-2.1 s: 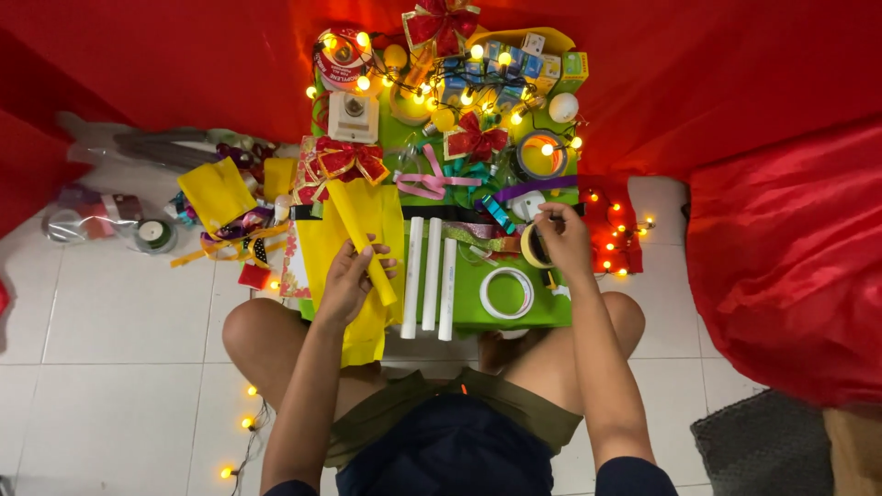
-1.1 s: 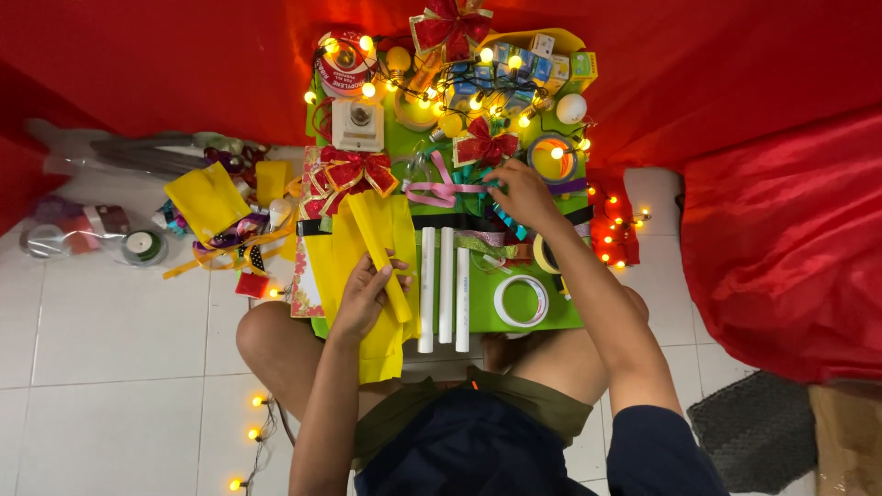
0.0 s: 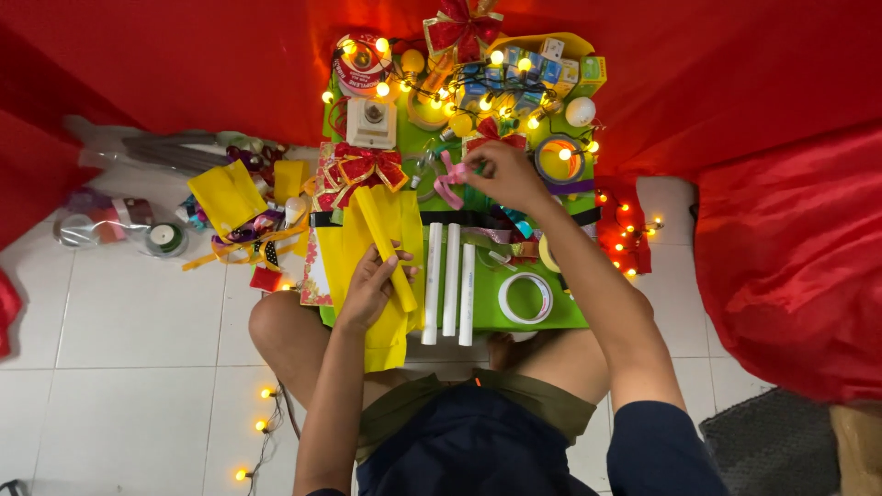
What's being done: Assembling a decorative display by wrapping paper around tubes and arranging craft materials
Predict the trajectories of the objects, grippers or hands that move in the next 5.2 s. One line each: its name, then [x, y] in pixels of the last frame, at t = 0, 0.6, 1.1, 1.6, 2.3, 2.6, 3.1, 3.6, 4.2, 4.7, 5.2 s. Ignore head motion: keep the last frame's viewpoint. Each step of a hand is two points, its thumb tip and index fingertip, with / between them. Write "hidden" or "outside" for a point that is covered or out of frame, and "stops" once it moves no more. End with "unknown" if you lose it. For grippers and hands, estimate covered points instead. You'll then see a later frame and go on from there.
yellow paper-wrapped tube: [386, 249] [385, 249] [388, 246] [390, 245] [391, 248] [391, 248] [400, 257] [457, 282] [447, 295] [377, 325] [279, 336]
purple satin ribbon: [568, 189] [568, 189] [572, 188] [570, 195] [562, 198] [548, 198] [573, 185] [557, 272] [520, 324] [477, 330] [424, 329]
left hand: [394, 258]/[397, 243] [393, 257]/[396, 243] [394, 256]/[398, 241] [396, 256]/[400, 239] [397, 258]/[400, 240] [397, 257]/[401, 240] [406, 266]/[407, 251] [467, 299]/[471, 273] [480, 306]/[468, 290] [420, 340]/[403, 320] [307, 322]/[291, 319]
right hand: [466, 174]/[464, 162] [538, 160]/[541, 147] [586, 191]/[587, 175] [545, 208]/[544, 203] [539, 203]/[533, 192] [537, 193]/[531, 184] [556, 188]/[553, 185] [552, 269]/[539, 258] [497, 319]/[495, 310] [504, 294]/[501, 292] [515, 317]/[517, 315]

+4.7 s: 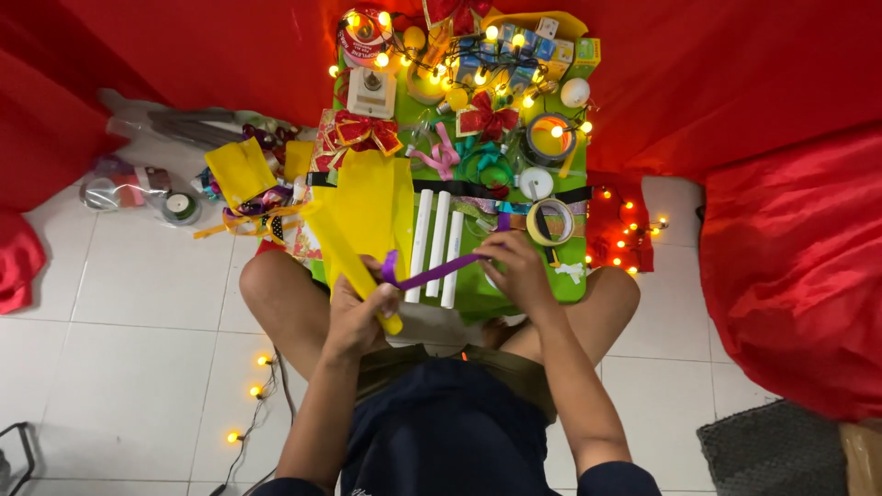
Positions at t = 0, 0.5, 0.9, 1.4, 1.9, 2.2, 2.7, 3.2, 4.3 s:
yellow paper-wrapped tube: [353, 267] [259, 264] [228, 271] [287, 234] [373, 168] [379, 174] [367, 216] stops
purple satin ribbon: [441, 270] [390, 263] [379, 258] [422, 211] [490, 171] [495, 176] [490, 174] stops
shiny turquoise ribbon: [513, 209] [513, 209] [513, 209] [513, 209] [513, 209] [513, 209] [526, 192] [502, 195] [514, 206]
left hand: [392, 285]/[378, 266] [287, 255]/[272, 251] [255, 253]/[239, 255] [323, 220]/[302, 224] [400, 165]/[389, 168] [405, 172]/[392, 168] [382, 215]/[382, 211] [384, 226]/[384, 220] [378, 225]/[378, 216]
right hand: [481, 258]/[477, 254] [489, 277]/[491, 275] [509, 272]/[509, 266] [525, 190]/[528, 183] [591, 180]/[592, 178] [591, 184]/[595, 178] [518, 212]/[516, 201] [509, 204]/[499, 193] [513, 189]/[510, 181]

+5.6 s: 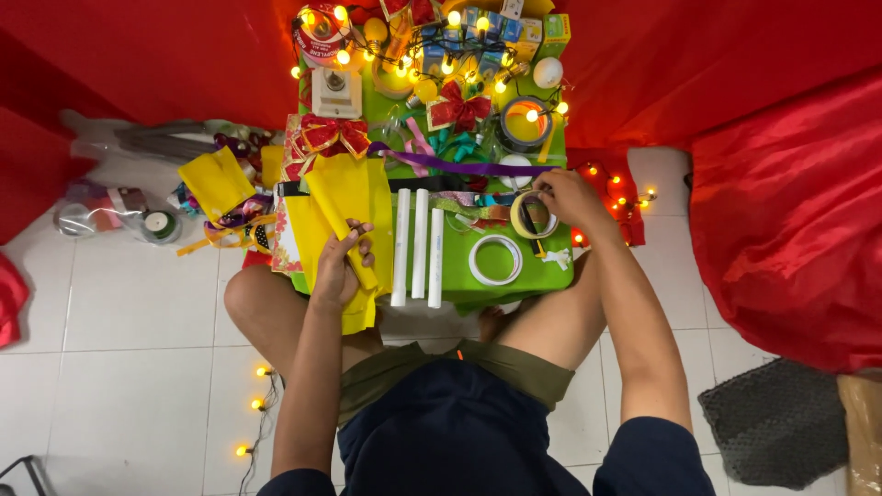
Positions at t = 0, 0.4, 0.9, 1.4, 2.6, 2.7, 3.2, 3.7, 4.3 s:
yellow paper-wrapped tube: [340, 231] [342, 234] [364, 225] [347, 243] [345, 239] [346, 239] [396, 222] [434, 202] [425, 159]
pink glitter ribbon: [462, 198] [462, 198] [462, 198] [462, 198] [455, 186] [454, 177] [458, 179] [475, 186] [484, 159]
left hand: [355, 232]/[355, 223] [345, 231]/[354, 224] [362, 229]/[380, 220] [316, 219]/[335, 210] [337, 211]/[351, 209] [338, 210]/[351, 209] [413, 195]/[411, 200] [457, 175]/[437, 184] [449, 133]/[428, 140]
right hand: [542, 195]/[537, 189] [539, 209]/[536, 194] [411, 264]/[401, 254] [404, 268]/[394, 259] [469, 184]/[469, 178] [474, 178]/[474, 173] [477, 187]/[477, 179] [535, 193]/[541, 177] [543, 218]/[552, 210]

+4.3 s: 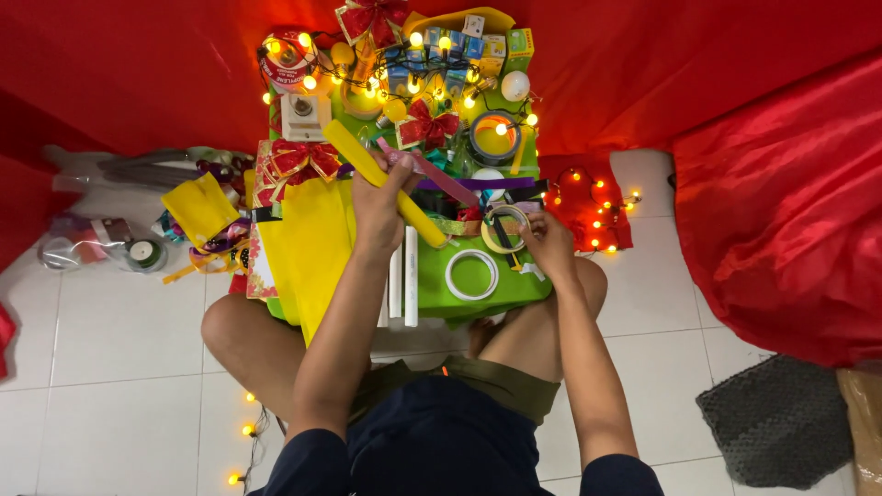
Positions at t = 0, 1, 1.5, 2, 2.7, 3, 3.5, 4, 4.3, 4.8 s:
yellow paper-wrapped tube: [386, 185] [230, 362] [237, 353] [269, 335] [381, 320] [380, 319] [380, 322] [374, 324] [380, 322] [380, 328]
pink glitter ribbon: [444, 180] [344, 286] [338, 294] [388, 303] [397, 295] [389, 302] [403, 312] [411, 280] [396, 292] [393, 310]
left hand: [407, 157]/[387, 165] [253, 350]/[227, 357] [235, 324]/[223, 339] [290, 306]/[269, 323] [415, 311]/[385, 312] [412, 303]/[384, 310] [418, 322]/[392, 322] [382, 304]/[389, 298] [373, 296]/[392, 290] [386, 313]/[386, 282]
right hand: [519, 230]/[527, 221] [431, 213]/[417, 205] [440, 229]/[432, 197] [495, 242]/[489, 207] [422, 292]/[421, 256] [410, 298]/[403, 265] [430, 315]/[420, 298] [440, 287]/[440, 284] [423, 298]/[423, 285] [417, 309]/[415, 300]

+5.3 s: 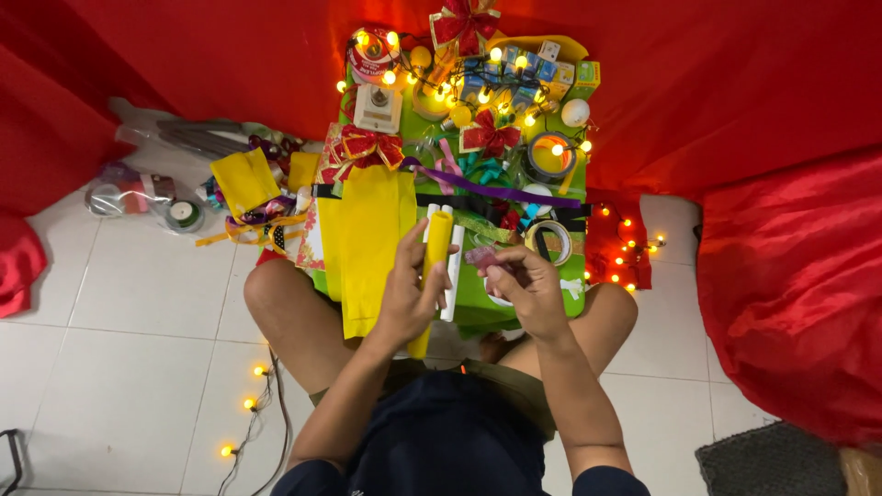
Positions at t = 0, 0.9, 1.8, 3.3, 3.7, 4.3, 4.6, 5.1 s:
yellow paper-wrapped tube: [430, 284] [455, 283] [438, 272] [458, 282] [456, 280] [452, 291] [446, 308] [442, 305]
left hand: [438, 264]/[423, 217] [468, 281]/[459, 235] [452, 274]/[434, 232] [472, 284]/[464, 248] [468, 284]/[471, 256] [465, 285]/[463, 245] [462, 290]/[457, 245] [459, 286]/[456, 240]
right hand: [494, 272]/[495, 263] [481, 258]/[480, 263] [509, 265]/[508, 269] [483, 256]/[490, 263] [479, 257]/[492, 254] [472, 257]/[485, 252] [471, 264]/[483, 252] [479, 258]/[485, 245]

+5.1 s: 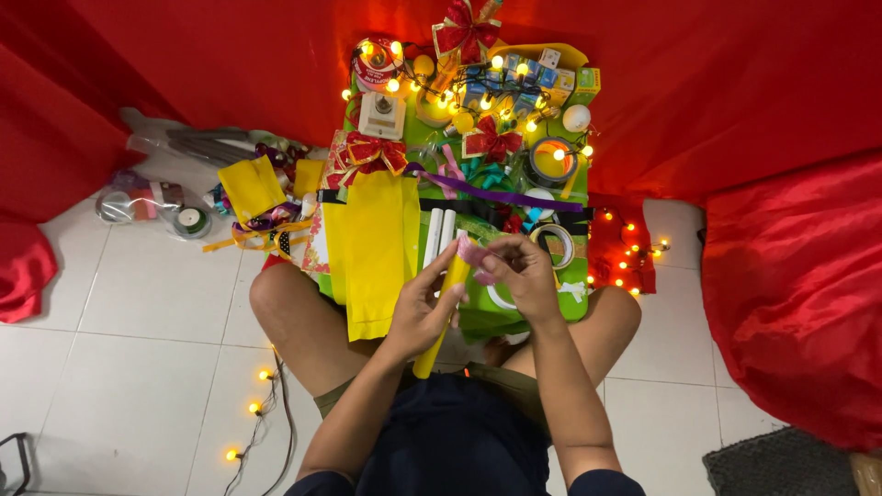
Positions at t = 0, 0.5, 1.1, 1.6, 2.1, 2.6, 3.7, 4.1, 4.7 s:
yellow paper-wrapped tube: [442, 307] [438, 278] [463, 280] [454, 291] [461, 302] [466, 292] stops
pink glitter ribbon: [475, 258] [454, 251] [460, 249] [450, 260] stops
left hand: [459, 289]/[456, 243] [432, 245]/[411, 209] [428, 251]/[429, 218] [423, 255]/[417, 237] [428, 274]/[428, 249] [439, 267]/[446, 232] [430, 269]/[430, 242] [441, 270]/[437, 243] [442, 275]/[435, 244]
right hand: [479, 261]/[485, 247] [467, 315]/[437, 321] [478, 322]/[465, 313] [473, 333]/[468, 321] [504, 334]/[475, 323] [491, 332]/[477, 309] [481, 332]/[478, 307] [478, 329]/[485, 304] [502, 328]/[488, 304]

